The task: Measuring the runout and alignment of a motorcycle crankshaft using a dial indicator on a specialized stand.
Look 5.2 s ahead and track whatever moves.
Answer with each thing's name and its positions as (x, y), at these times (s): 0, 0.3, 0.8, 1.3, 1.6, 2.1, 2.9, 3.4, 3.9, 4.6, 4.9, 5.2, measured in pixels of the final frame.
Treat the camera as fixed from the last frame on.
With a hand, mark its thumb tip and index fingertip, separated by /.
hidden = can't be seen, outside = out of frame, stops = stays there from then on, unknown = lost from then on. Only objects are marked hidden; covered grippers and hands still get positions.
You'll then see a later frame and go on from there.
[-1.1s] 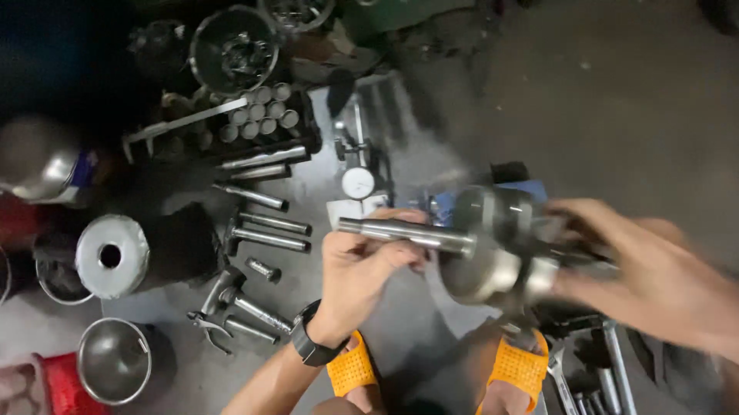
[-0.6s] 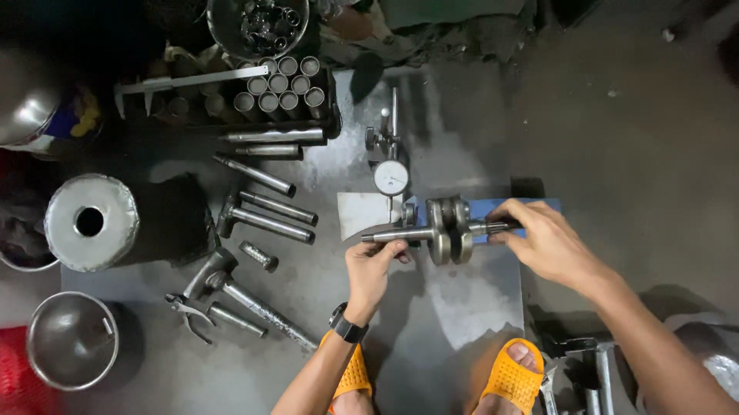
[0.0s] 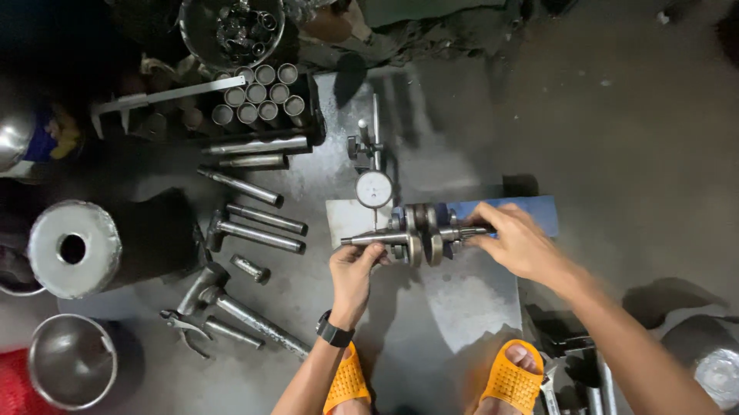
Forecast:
steel motorcycle crankshaft with connecting rod: (423, 234) (418, 236) (420, 233) (420, 234) (420, 235) (419, 235) (419, 235) (422, 237) (424, 243) (462, 311) (441, 264) (437, 254)
left hand: (377, 245)/(382, 248) (392, 252)/(385, 237) (398, 252)/(386, 225) (397, 253)/(390, 229) (399, 253)/(394, 233) (398, 254)/(394, 232) (381, 242)/(384, 237) (386, 247)/(388, 232) (382, 247)/(386, 234) (310, 215)/(345, 204) (386, 202)/(439, 193) (350, 222)/(372, 184)
right hand: (471, 242)/(473, 222) (475, 221)/(472, 217) (470, 228)/(468, 229) (472, 229)/(472, 227) (471, 239)/(469, 226) (467, 244)/(466, 223) (418, 202)/(428, 198) (406, 171)/(419, 180) (413, 216)/(410, 207) (488, 252)/(466, 228) (594, 231)/(540, 197) (480, 332)/(475, 285)

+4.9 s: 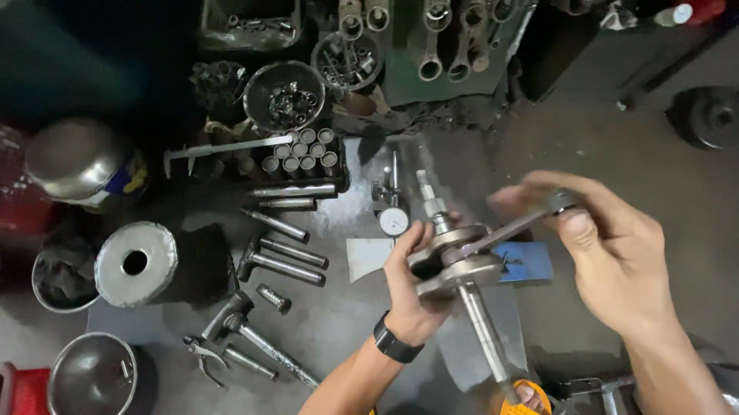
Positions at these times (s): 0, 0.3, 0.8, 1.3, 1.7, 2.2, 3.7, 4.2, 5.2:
steel motorcycle crankshaft with connecting rod: (456, 263) (451, 268) (453, 269) (444, 265) stops
left hand: (411, 222)/(452, 218) (383, 237)/(400, 210) (398, 281)/(401, 277) (397, 278)/(399, 275) (409, 286)/(401, 268) stops
right hand: (555, 219)/(523, 204) (489, 337)/(482, 301) (493, 273)/(489, 254) (481, 269)/(478, 255) (476, 272)/(475, 251) (492, 270)/(493, 277) (493, 271)/(489, 273) (497, 263)/(494, 270) (490, 279)/(490, 264)

